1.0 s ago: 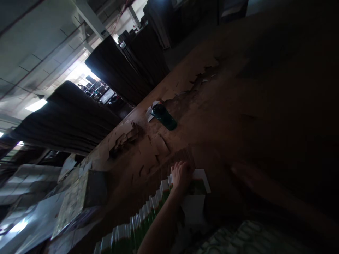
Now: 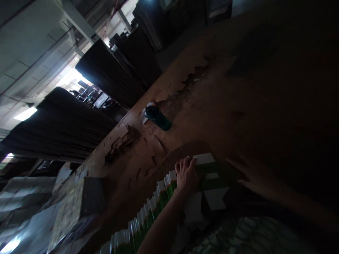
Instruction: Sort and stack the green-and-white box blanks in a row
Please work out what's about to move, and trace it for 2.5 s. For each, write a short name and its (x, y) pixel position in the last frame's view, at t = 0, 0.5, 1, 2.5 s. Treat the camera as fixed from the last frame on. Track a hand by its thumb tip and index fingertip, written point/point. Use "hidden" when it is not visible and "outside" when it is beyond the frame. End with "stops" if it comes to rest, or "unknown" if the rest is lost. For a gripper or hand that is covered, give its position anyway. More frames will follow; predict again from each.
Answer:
green-and-white box blank: hidden (196, 188) (215, 177) hidden
left hand: (199, 173)/(196, 159) (189, 160)/(186, 156) (192, 165)/(194, 167) (192, 163)/(194, 165)
right hand: (237, 176)/(226, 161) (207, 188)/(218, 200) (219, 178)/(211, 168) (244, 155)/(238, 154)

